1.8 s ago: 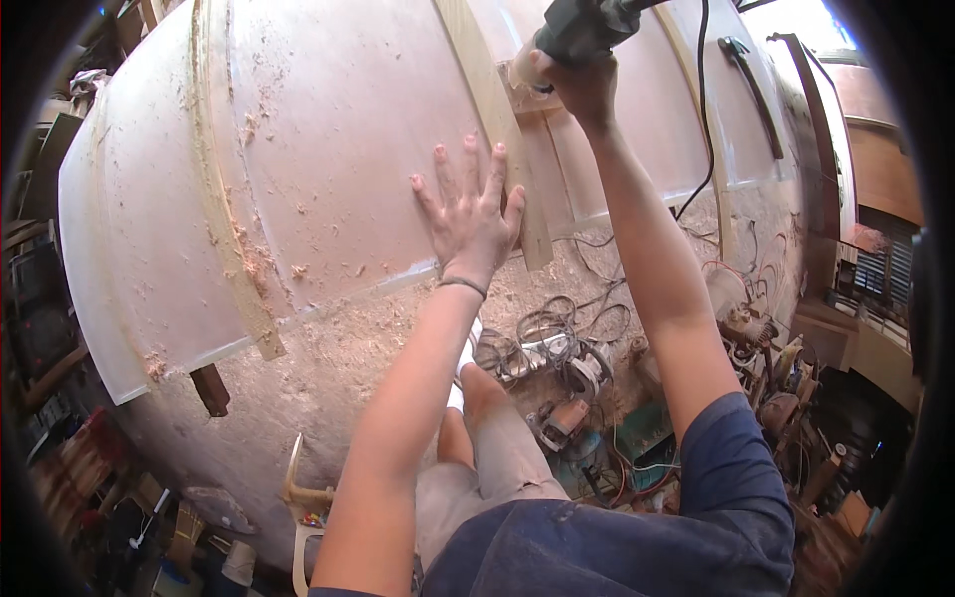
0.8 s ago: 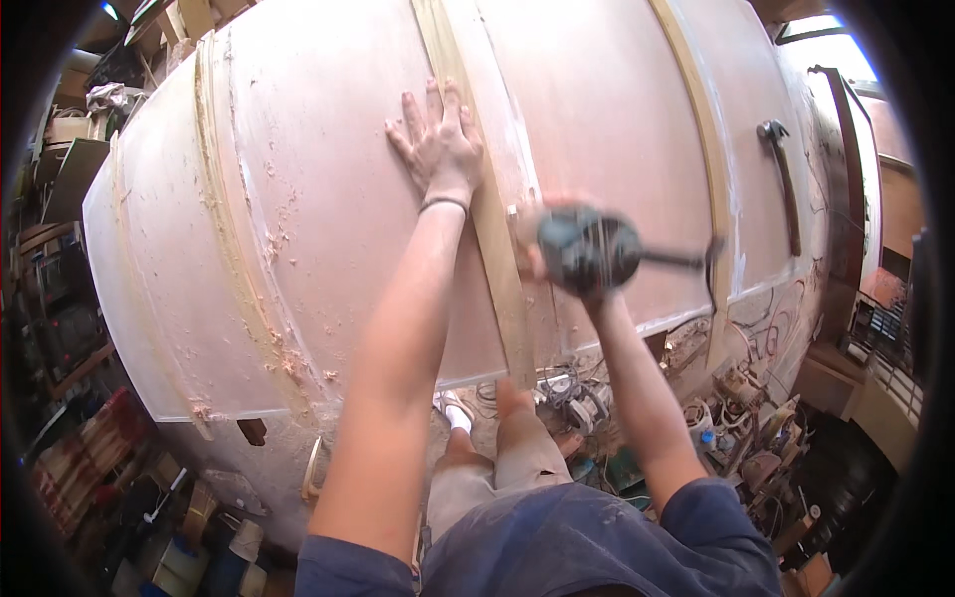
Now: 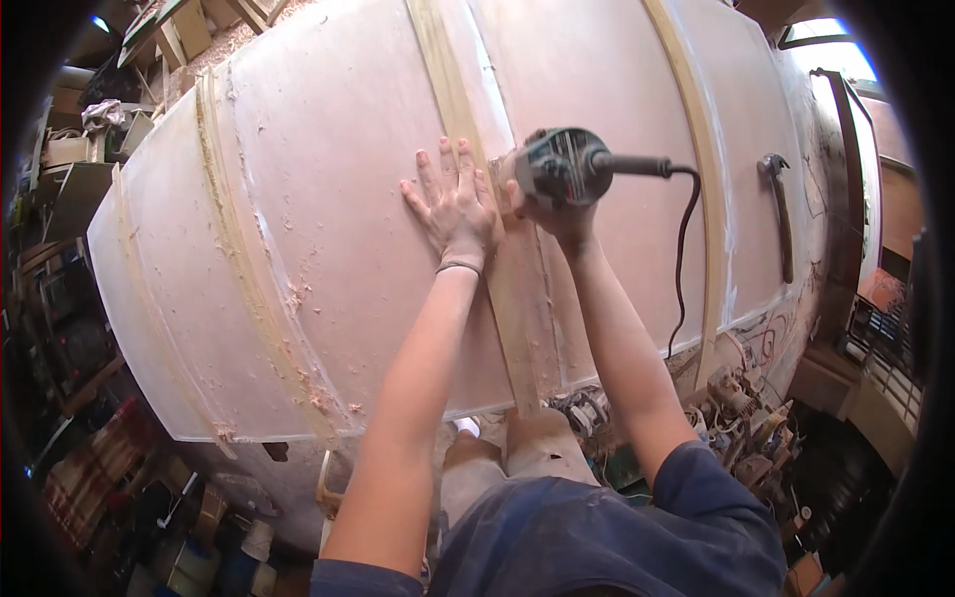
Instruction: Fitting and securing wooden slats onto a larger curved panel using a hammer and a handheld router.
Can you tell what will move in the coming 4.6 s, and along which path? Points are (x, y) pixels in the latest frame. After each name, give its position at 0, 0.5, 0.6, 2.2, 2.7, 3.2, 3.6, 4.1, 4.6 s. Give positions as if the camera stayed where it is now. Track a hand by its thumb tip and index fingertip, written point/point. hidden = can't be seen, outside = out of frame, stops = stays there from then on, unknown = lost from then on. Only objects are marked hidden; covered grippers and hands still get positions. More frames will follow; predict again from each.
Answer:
teal handheld router: (555, 172) (514, 36) (498, 6) outside (574, 263) (535, 89) outside (554, 233) (723, 480)
right hand: (508, 187)/(526, 153) (472, 65)/(495, 43) (463, 33)/(485, 15) outside (527, 261)/(555, 209) (486, 110)/(508, 71) outside (514, 246)/(535, 191) (709, 483)/(731, 436)

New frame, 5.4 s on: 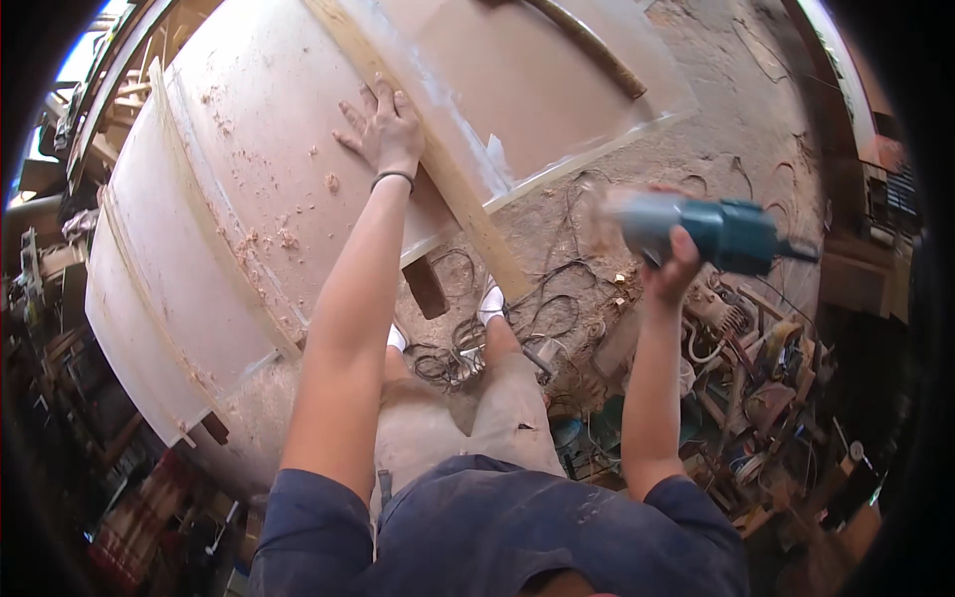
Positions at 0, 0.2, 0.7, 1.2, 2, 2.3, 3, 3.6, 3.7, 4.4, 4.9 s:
teal handheld router: (698, 234) (612, 162) (533, 146) (518, 195) (527, 184) (558, 165) (538, 153) (491, 106) (485, 93) (417, 12) outside
right hand: (675, 226)/(678, 185) (564, 180)/(581, 134) (491, 191)/(504, 154) (512, 171)/(519, 140) (523, 175)/(535, 137) (518, 179)/(530, 144) (492, 175)/(504, 126) (447, 150)/(464, 87) (440, 138)/(454, 79) (383, 40)/(398, 8) outside

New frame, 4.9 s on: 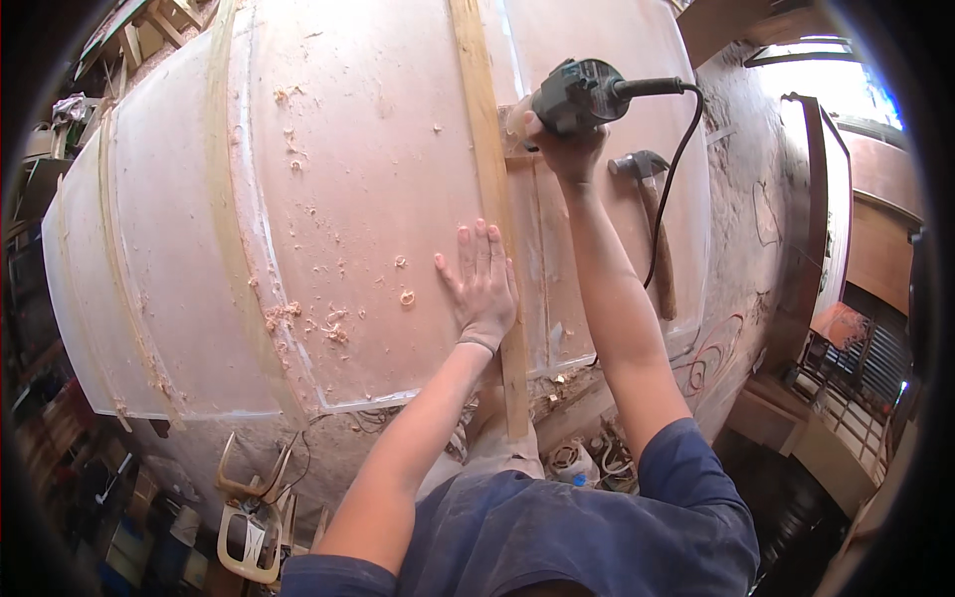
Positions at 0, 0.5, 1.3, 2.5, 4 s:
teal handheld router: (570, 101) (547, 16) outside outside (550, 57)
right hand: (526, 111)/(546, 92) (507, 31)/(534, 18) outside outside (522, 79)/(537, 65)

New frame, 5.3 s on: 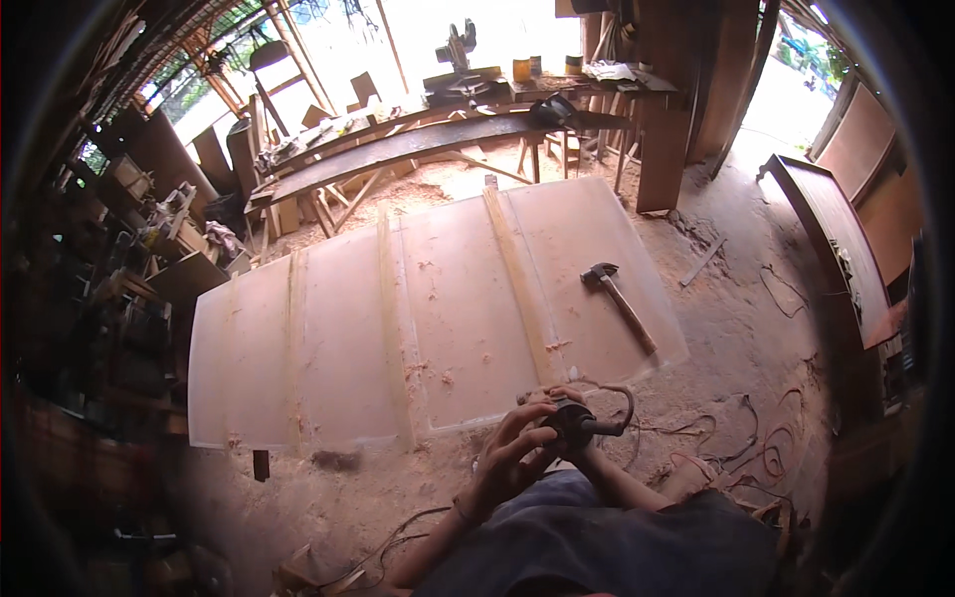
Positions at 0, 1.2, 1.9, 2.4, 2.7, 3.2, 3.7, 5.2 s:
teal handheld router: (567, 427) outside outside (258, 591) (251, 581) (262, 573) (277, 580) hidden
left hand: (559, 451)/(553, 431) (441, 559)/(422, 531) outside/(312, 581) (300, 596)/(278, 580) (302, 582)/(288, 566) (312, 570)/(302, 556) (316, 578)/(306, 565) (301, 431)/(307, 434)
right hand: (535, 436)/(554, 392) (492, 497)/(465, 486) (373, 475)/(387, 462) (319, 497)/(314, 488) (374, 481)/(380, 473) (357, 522)/(366, 515) (353, 541)/(363, 535) (410, 543)/(409, 557)

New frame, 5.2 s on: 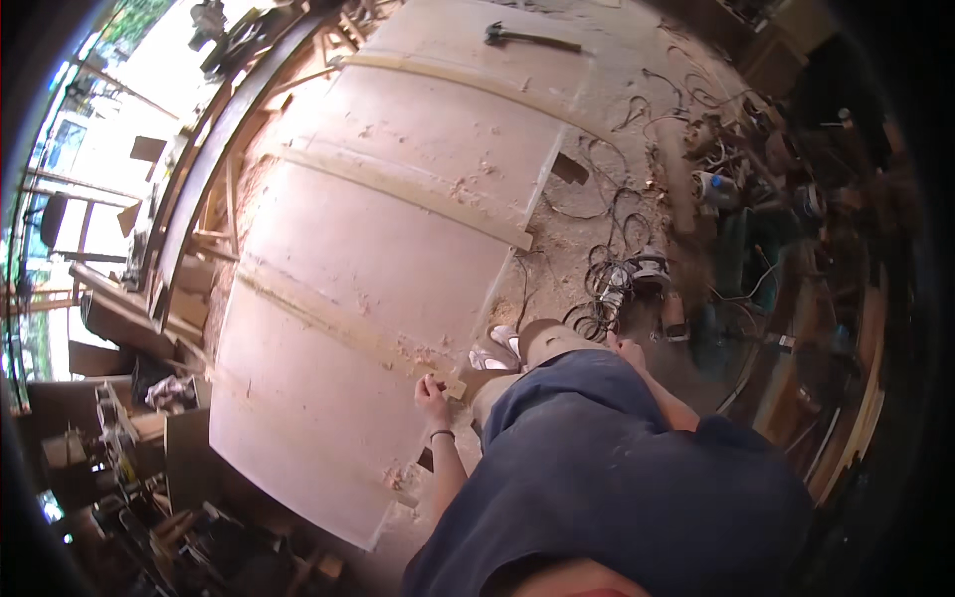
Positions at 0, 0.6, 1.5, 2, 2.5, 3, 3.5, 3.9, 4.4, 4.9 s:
claw hammer with wooden handle: (533, 39) (533, 39) (533, 39) (540, 53) (565, 44) (581, 77) (601, 80) (594, 82) (583, 82) (571, 71)
left hand: (427, 373)/(433, 372) (459, 281)/(462, 283) (554, 158)/(555, 168) (566, 162)/(565, 171) (568, 154)/(559, 159) (554, 149)/(571, 154) (564, 142)/(566, 143) (552, 153)/(560, 151) (552, 154)/(565, 153) (563, 139)/(576, 139)
right hand: (609, 333)/(616, 352) (655, 276)/(656, 293) (608, 79)/(606, 75) (579, 86)/(565, 81) (562, 55)/(562, 51) (576, 77)/(571, 72) (615, 100)/(605, 91) (614, 111)/(606, 102) (573, 92)/(571, 90) (554, 64)/(559, 69)

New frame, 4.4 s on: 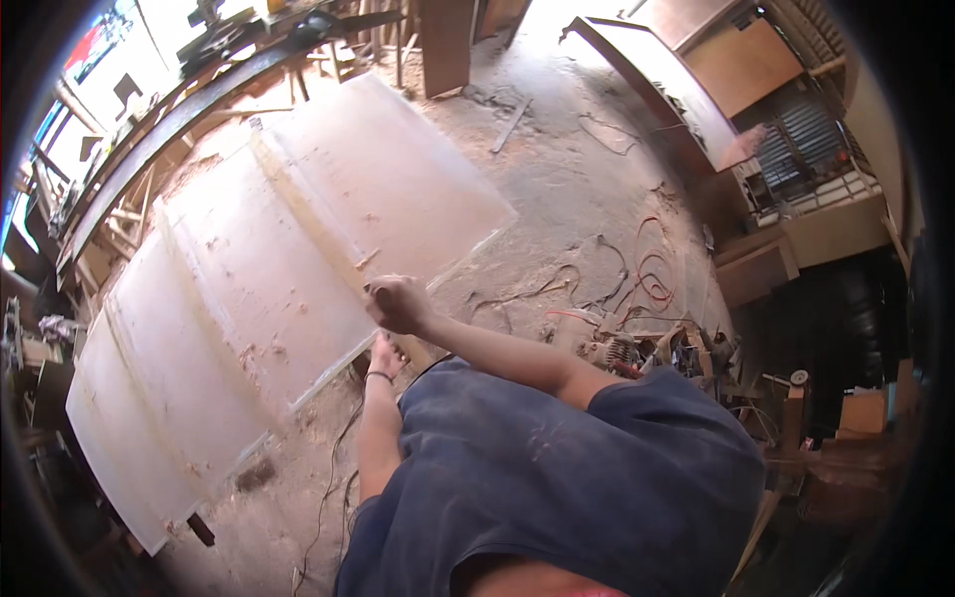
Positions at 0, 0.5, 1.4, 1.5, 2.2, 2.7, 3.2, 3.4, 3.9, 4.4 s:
claw hammer with wooden handle: (382, 301) (368, 285) (307, 346) (324, 352) (305, 332) (262, 456) (244, 462) (235, 471) (247, 404) (333, 338)
long thin wooden slat: (318, 231) (318, 231) (270, 283) (275, 286) (227, 339) (221, 332) (221, 332) (221, 332) (221, 332) hidden
long thin wooden slat: (209, 321) (209, 321) (209, 321) (209, 321) (209, 321) (209, 321) (209, 321) (212, 324) (156, 366) (185, 325)
left hand: (379, 325)/(397, 326) (388, 320)/(406, 322) (318, 385)/(305, 384) (337, 391)/(326, 387) (298, 413)/(275, 433) (293, 415)/(305, 401) (289, 408)/(307, 397) (286, 407)/(306, 395) (194, 436)/(222, 430) (272, 413)/(285, 415)
right hand: (370, 305)/(373, 300) (356, 266)/(367, 270) (292, 345)/(302, 335) (307, 338)/(319, 328) (327, 339)/(322, 336) (329, 466)/(318, 467) (290, 466)/(282, 459) (282, 471)/(271, 466) (253, 399)/(260, 393) (331, 334)/(341, 332)

